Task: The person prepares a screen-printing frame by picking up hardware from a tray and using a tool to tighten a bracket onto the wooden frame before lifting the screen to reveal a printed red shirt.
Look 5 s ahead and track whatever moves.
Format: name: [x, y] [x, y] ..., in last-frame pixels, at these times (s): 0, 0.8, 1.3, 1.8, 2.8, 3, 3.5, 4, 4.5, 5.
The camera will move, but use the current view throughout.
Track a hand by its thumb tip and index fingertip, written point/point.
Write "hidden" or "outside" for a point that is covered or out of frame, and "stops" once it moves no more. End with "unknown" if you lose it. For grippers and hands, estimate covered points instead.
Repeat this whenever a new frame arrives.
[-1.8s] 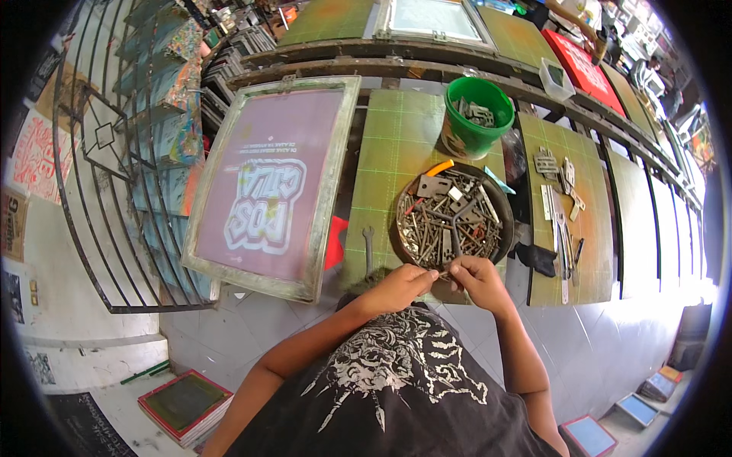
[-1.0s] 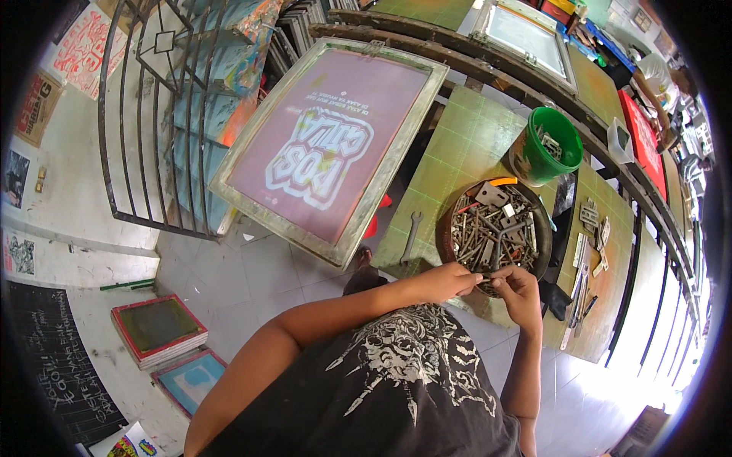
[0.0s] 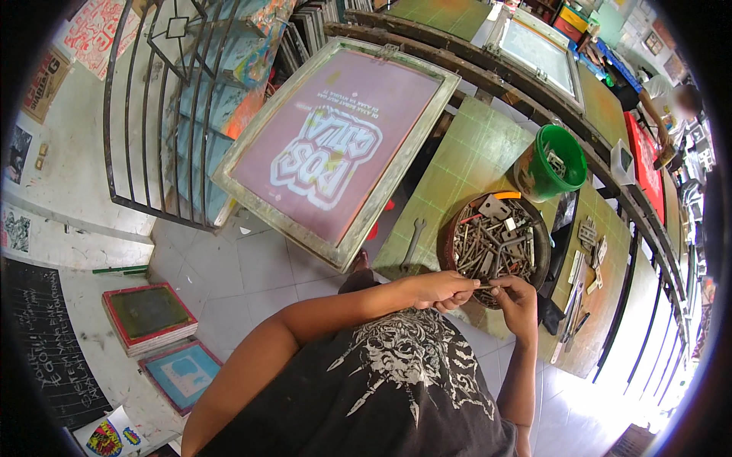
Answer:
long metal bolt: [485, 286] [488, 291] [488, 296] [490, 295] [491, 299] [492, 296] [494, 296] [496, 291] [508, 285] hidden
small metal nut: hidden hidden hidden hidden hidden hidden [502, 296] [506, 293] [524, 286] [533, 284]
left hand: [478, 280]/[453, 296] [480, 286]/[453, 299] [481, 287]/[453, 298] [483, 289]/[455, 299] [486, 292]/[459, 306] [486, 289]/[460, 304] [489, 293]/[462, 306] [487, 286]/[464, 296] [495, 287]/[481, 298] [491, 287]/[485, 273]
right hand: [495, 289]/[492, 282] [496, 295]/[497, 286] [499, 303]/[500, 298] [499, 300]/[501, 294] [500, 298]/[499, 296] [502, 299]/[503, 295] [502, 297]/[501, 294] [508, 298]/[509, 293] [524, 291]/[526, 286] [534, 285]/[532, 284]

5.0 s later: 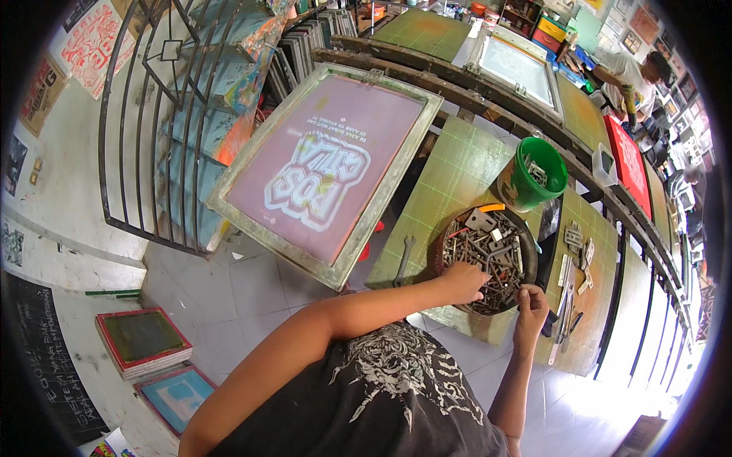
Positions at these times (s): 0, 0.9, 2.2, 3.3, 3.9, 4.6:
pink screen-printing frame: [327, 168] [327, 168] [328, 164] [326, 160] [340, 152] [342, 152]
small metal nut: [522, 289] [356, 254] hidden hidden hidden hidden
left hand: [481, 296]/[475, 283] [247, 283]/[248, 282] [233, 183]/[233, 189] [256, 138]/[254, 131] [371, 88]/[370, 67] [372, 93]/[378, 72]
right hand: [523, 290]/[520, 289] [354, 259]/[357, 258] [382, 255]/[388, 255] [375, 258]/[379, 259] [365, 270]/[367, 271] [365, 272]/[367, 273]

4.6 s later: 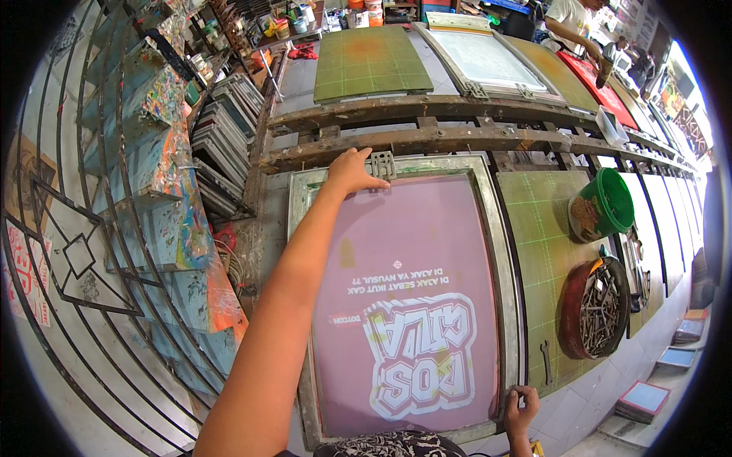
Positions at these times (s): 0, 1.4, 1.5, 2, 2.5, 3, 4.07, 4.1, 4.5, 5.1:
small metal nut: hidden [445, 176] [428, 166] [393, 158] stops
right hand: [515, 392]/[517, 392] [445, 177]/[441, 179] [427, 167]/[425, 165] [393, 161]/[393, 155] [390, 161]/[394, 158] stops

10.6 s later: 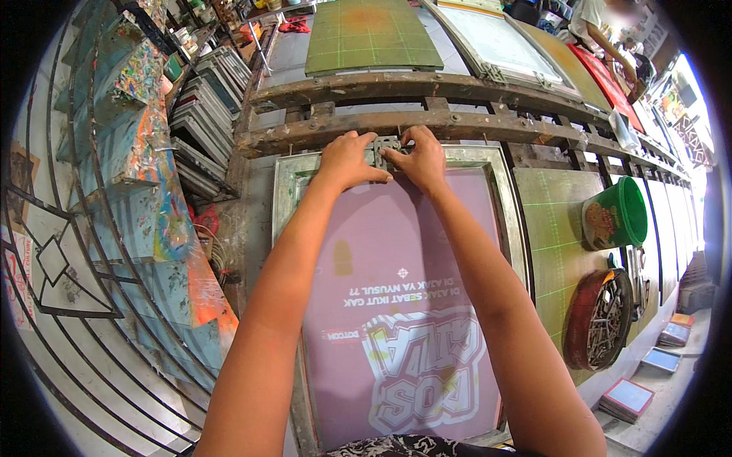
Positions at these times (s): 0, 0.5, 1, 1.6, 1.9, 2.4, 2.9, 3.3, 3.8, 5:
left hand: [386, 181]/[371, 135] [385, 181]/[371, 136] [386, 181]/[371, 137] [383, 181]/[368, 136] [384, 182]/[370, 137] [386, 182]/[373, 138] [386, 182]/[372, 137] [387, 182]/[373, 136] [386, 182]/[371, 138] [328, 156]/[358, 164]
right hand: [392, 148]/[405, 146] [391, 150]/[400, 144] [393, 148]/[402, 144] [389, 150]/[399, 146] [389, 151]/[398, 145] [391, 148]/[400, 140] [391, 147]/[400, 145] [397, 149]/[397, 144] [392, 148]/[399, 146] [367, 183]/[365, 180]

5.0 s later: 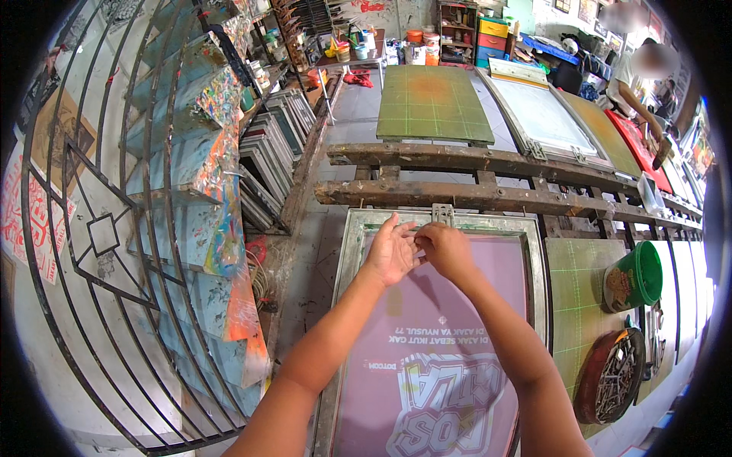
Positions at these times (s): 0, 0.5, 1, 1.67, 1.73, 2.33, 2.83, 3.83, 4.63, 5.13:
small metal nut: [414, 240] [478, 209] [466, 203] [438, 209] [439, 209] [429, 205] [434, 209] stops
left hand: [396, 214]/[419, 224] [436, 237]/[421, 200] [439, 236]/[429, 201] [442, 237]/[432, 201] [440, 236]/[430, 201] stops
right hand: [424, 241]/[423, 238] [479, 205]/[477, 205] [467, 206]/[464, 202] [445, 214]/[441, 210] [442, 213]/[437, 209] [434, 212]/[434, 207] [437, 216]/[439, 210] [438, 217]/[445, 207] [435, 212]/[444, 209] [434, 212]/[444, 209]

